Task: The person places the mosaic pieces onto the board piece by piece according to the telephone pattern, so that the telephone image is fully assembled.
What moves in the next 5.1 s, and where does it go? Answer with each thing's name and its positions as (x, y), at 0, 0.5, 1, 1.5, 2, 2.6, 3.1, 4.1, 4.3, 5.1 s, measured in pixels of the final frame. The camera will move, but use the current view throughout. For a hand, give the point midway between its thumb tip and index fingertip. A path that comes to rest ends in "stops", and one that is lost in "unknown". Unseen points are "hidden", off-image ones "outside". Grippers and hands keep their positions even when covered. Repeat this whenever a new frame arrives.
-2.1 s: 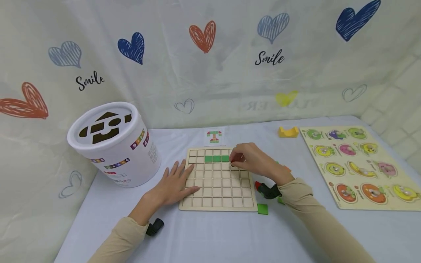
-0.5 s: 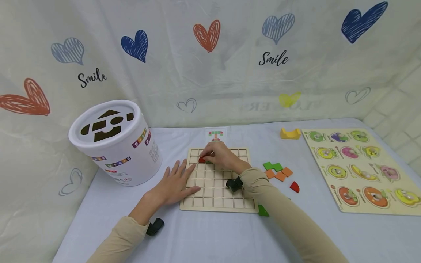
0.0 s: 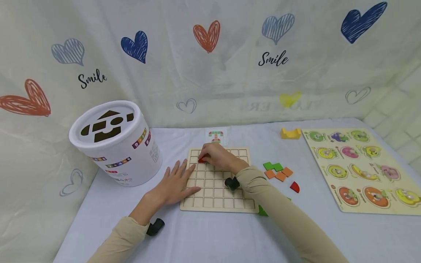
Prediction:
right hand: (205, 161) (205, 160) (205, 160) (206, 161) (219, 168) (269, 172) (272, 168) stops

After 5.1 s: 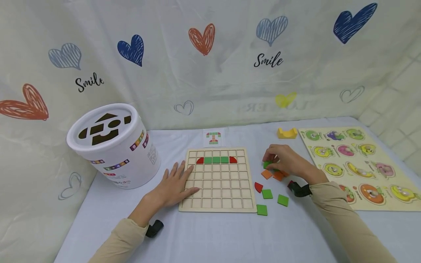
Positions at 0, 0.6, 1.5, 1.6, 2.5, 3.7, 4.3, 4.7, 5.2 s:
green square tile: (267, 164) (250, 163) (234, 167) stops
right hand: (271, 168) (255, 165) (238, 167) (237, 167) (238, 167) (239, 168) (249, 166) (271, 163) (279, 169)

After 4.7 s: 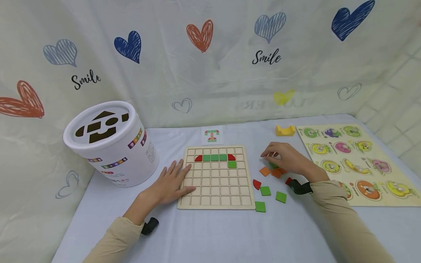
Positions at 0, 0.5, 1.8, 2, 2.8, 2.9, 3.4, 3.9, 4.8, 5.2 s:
green square tile: (274, 165) (274, 163) (273, 161) (274, 161) (268, 158) (264, 158) (232, 162) (209, 169) (198, 166) (197, 166)
right hand: (269, 160) (277, 166) (278, 163) (278, 162) (274, 159) (270, 159) (240, 165) (214, 170) (202, 165) (201, 164)

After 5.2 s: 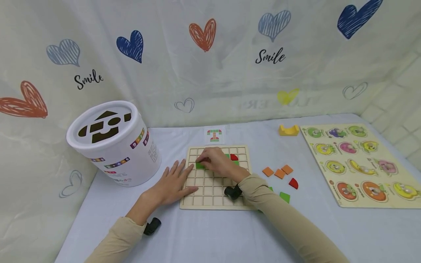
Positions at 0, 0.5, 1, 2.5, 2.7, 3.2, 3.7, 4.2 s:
right hand: (204, 164) (204, 163) (204, 164) (262, 176) (273, 175) stops

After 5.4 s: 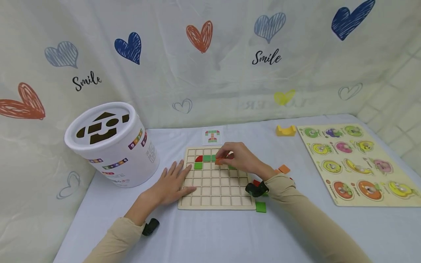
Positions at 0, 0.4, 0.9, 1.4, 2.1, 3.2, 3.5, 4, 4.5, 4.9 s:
right hand: (223, 163) (220, 163) (219, 165) (219, 165) (218, 165) (262, 173) (278, 178) stops

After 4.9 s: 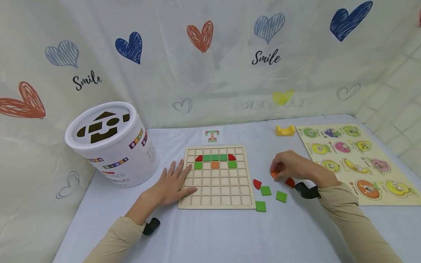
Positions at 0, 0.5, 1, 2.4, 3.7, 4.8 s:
orange square tile: (274, 175) (276, 173) (246, 166) (215, 173) stops
right hand: (279, 178) (279, 176) (251, 170) (217, 173) (218, 177) (292, 173)

